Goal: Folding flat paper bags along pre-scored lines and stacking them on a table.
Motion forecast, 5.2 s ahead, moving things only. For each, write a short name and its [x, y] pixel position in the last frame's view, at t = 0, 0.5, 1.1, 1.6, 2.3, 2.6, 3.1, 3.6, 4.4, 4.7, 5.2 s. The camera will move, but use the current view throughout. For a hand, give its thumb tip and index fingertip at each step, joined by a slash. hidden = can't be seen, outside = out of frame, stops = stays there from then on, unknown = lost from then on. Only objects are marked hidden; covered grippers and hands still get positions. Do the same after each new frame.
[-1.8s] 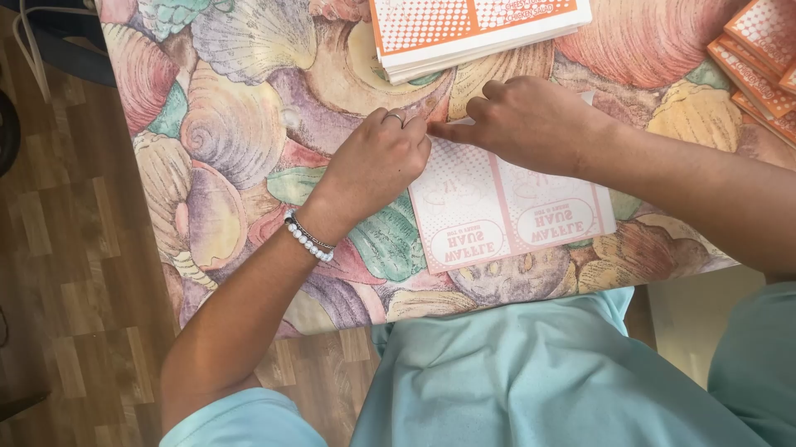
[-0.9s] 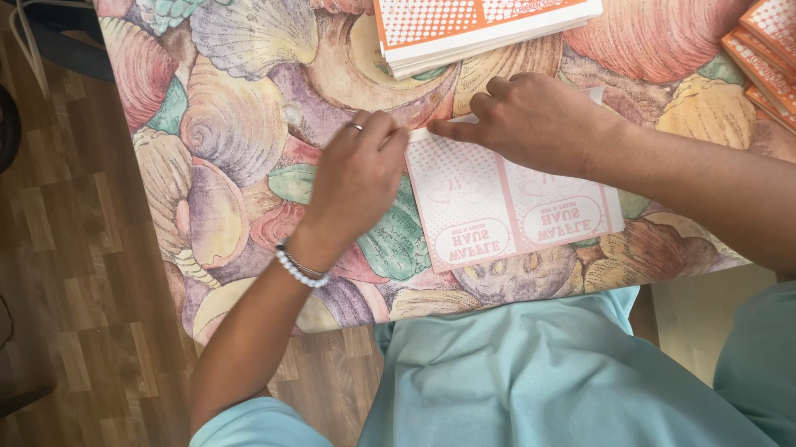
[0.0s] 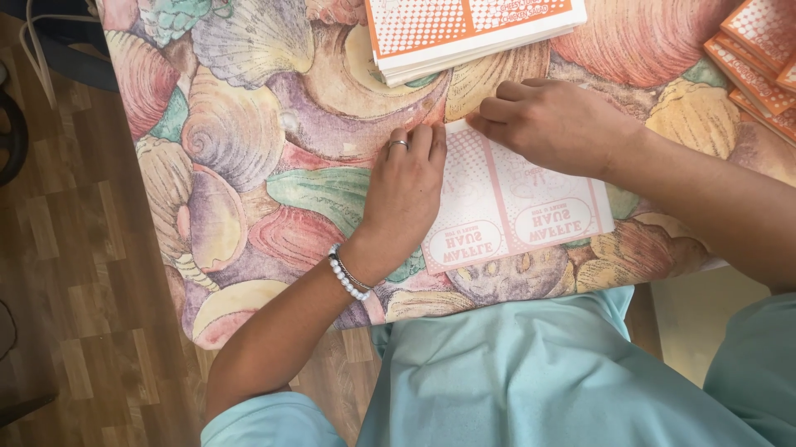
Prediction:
left hand: [422, 160]/[438, 125] [428, 155]/[451, 119] [459, 151]/[461, 133] [454, 147]/[477, 111] [470, 145]/[484, 110] [478, 157]/[499, 105] [477, 146]/[505, 103] [480, 146]/[512, 106] [420, 159]/[439, 128] [427, 162]/[440, 128] [422, 165]/[437, 130]
right hand: [502, 128]/[475, 120] [515, 122]/[485, 119] [529, 114]/[523, 118] [531, 118]/[499, 112] [563, 118]/[541, 104] [570, 111]/[552, 100] [568, 115]/[541, 102] [566, 109]/[560, 102] [570, 112]/[565, 107] [473, 134]/[473, 136] [524, 114]/[527, 117]

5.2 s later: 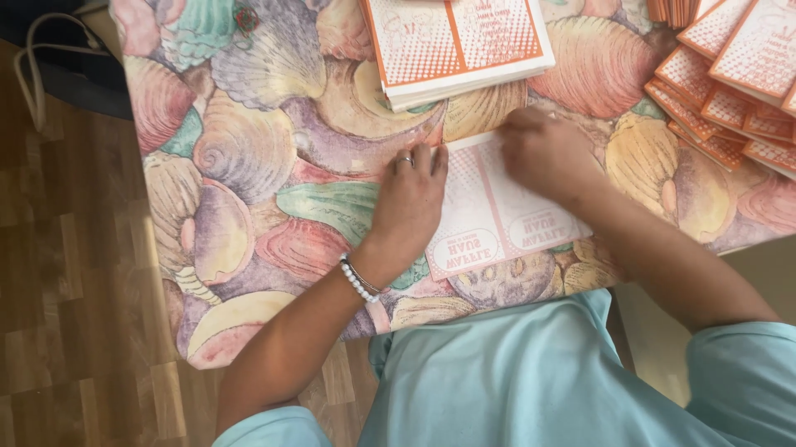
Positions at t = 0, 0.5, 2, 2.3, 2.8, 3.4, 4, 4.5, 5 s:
orange and white Waffle Haus paper bag: [493, 201] [493, 197] [536, 115] [528, 179] [491, 228] [493, 218] [501, 212] [496, 216] [491, 226]
left hand: [426, 179]/[439, 149] [435, 172]/[435, 150] [479, 132]/[464, 156] [497, 188]/[464, 214] [432, 205]/[422, 175] [434, 205]/[421, 159] [439, 206]/[422, 156] [438, 203]/[416, 144] [435, 209]/[419, 159]
right hand: [510, 138]/[512, 142] [551, 127]/[552, 133] [457, 82]/[465, 55] [452, 88]/[460, 91] [430, 156]/[424, 146] [427, 153]/[427, 146] [430, 149]/[429, 145] [427, 154]/[435, 159] [457, 170]/[459, 171]

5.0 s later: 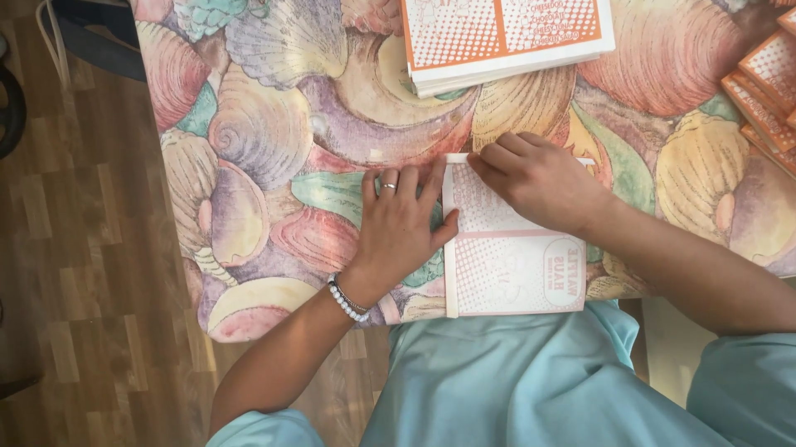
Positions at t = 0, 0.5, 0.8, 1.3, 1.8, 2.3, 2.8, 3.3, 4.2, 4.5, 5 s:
left hand: [455, 210]/[443, 155] [454, 209]/[443, 154] [454, 208]/[444, 153] [457, 207]/[456, 145] [461, 201]/[478, 150] [464, 199]/[488, 151] [471, 185]/[498, 152] [469, 185]/[495, 156] [488, 185]/[514, 154] [493, 180]/[531, 153] [493, 177]/[528, 149]
right hand: [484, 169]/[487, 170] [486, 165]/[492, 167] [487, 165]/[490, 166] [483, 168]/[477, 162] [568, 165]/[562, 159] [559, 170]/[542, 158] [569, 171]/[540, 155] [603, 165]/[592, 158] [577, 159]/[577, 162] [578, 157]/[580, 166] [616, 161]/[612, 171]

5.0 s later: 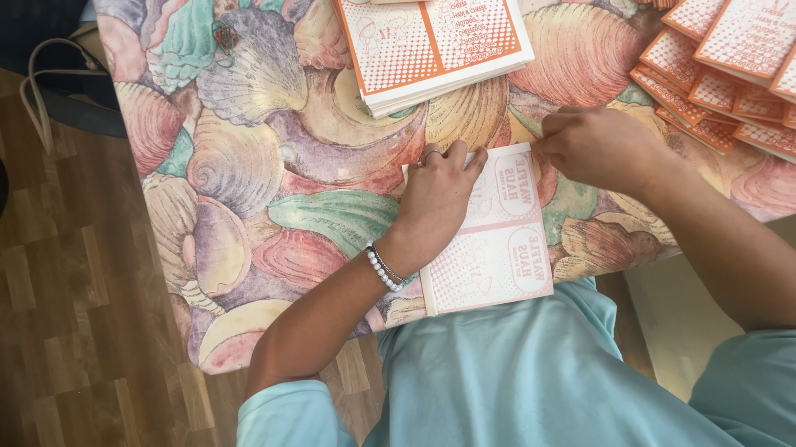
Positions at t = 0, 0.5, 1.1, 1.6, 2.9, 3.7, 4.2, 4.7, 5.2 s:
orange and white Waffle Haus paper bag: [479, 228] [480, 229] [446, 173] [471, 102] [430, 131] [469, 98] [465, 104] [450, 116] [398, 145]
left hand: [449, 179]/[476, 151] [425, 175]/[444, 158] [400, 127]/[388, 111] [400, 123]/[402, 110] [392, 88]/[344, 26] [419, 88]/[411, 61] [423, 99]/[412, 70] [405, 89]/[395, 74] [381, 74]/[373, 67]
right hand: [556, 152]/[554, 161] [530, 152]/[524, 157] [510, 89]/[501, 7] [494, 89]/[509, 66] [552, 85]/outside [485, 103]/outside [468, 71]/[509, 39] [474, 81]/[509, 44] [461, 117]/[467, 54]

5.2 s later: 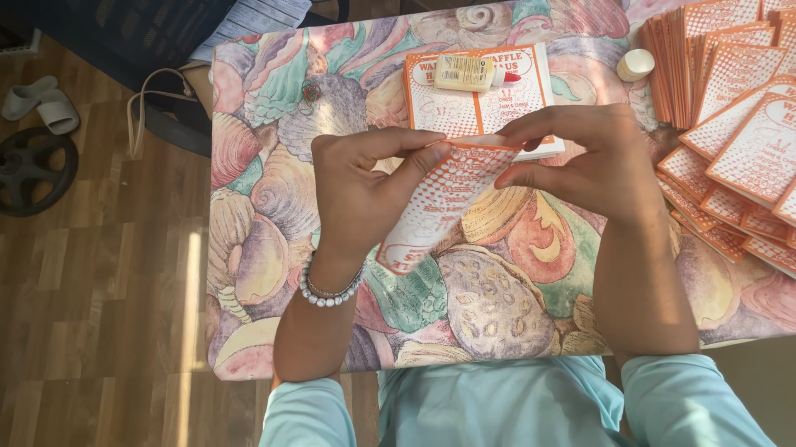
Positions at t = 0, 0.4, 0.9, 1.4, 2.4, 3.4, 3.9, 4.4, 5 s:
orange and white Waffle Haus paper bag: [445, 199] [457, 189] [468, 161] [476, 172] [487, 134] [506, 229] [507, 229] [509, 229] [503, 232]
left hand: [445, 145]/[440, 139] [435, 136]/[428, 128] [430, 136]/[423, 126] [438, 144]/[427, 133] [448, 126]/[448, 137] [470, 249]/[480, 215] [470, 254]/[484, 222] [464, 260]/[482, 218] [464, 261]/[484, 212]
right hand: [498, 186]/[510, 140] [513, 166]/[528, 138] [529, 130]/[538, 118] [541, 139]/[557, 131] [466, 159]/[468, 166] [494, 266]/[494, 267] [498, 264]/[491, 264] [553, 262]/[538, 259] [505, 216]/[491, 203]

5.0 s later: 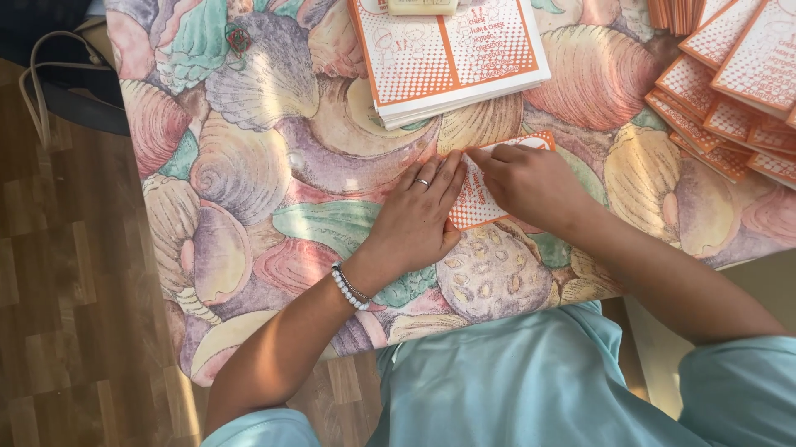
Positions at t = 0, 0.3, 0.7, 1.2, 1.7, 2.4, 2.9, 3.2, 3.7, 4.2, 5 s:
orange and white Waffle Haus paper bag: [488, 186] [491, 183] [492, 180] [486, 183] [491, 184] [488, 182] [553, 97] [641, 85] outside outside outside
flat orange and white printed bag sheet: [448, 43] [448, 43] [448, 43] [448, 43] [448, 43] [448, 43] [448, 43] [448, 43] [448, 43] [444, 34] [449, 23]
left hand: [448, 223]/[464, 166] [446, 223]/[464, 165] [452, 227]/[486, 184] [446, 224]/[462, 178] [449, 224]/[462, 178] [455, 190]/[454, 160] [501, 136]/[483, 134] [563, 153]/[547, 119] [412, 121]/[406, 83] [404, 89]/[400, 89] [402, 90]/[381, 95]
right hand: [488, 168]/[471, 154] [511, 156]/[500, 145] [535, 218]/[507, 206] [541, 208]/[531, 201] [546, 148]/[528, 139] [521, 218]/[521, 225] [619, 171]/[710, 101] [668, 139]/[762, 78] outside [432, 85]/[436, 87] [443, 86]/[426, 76]

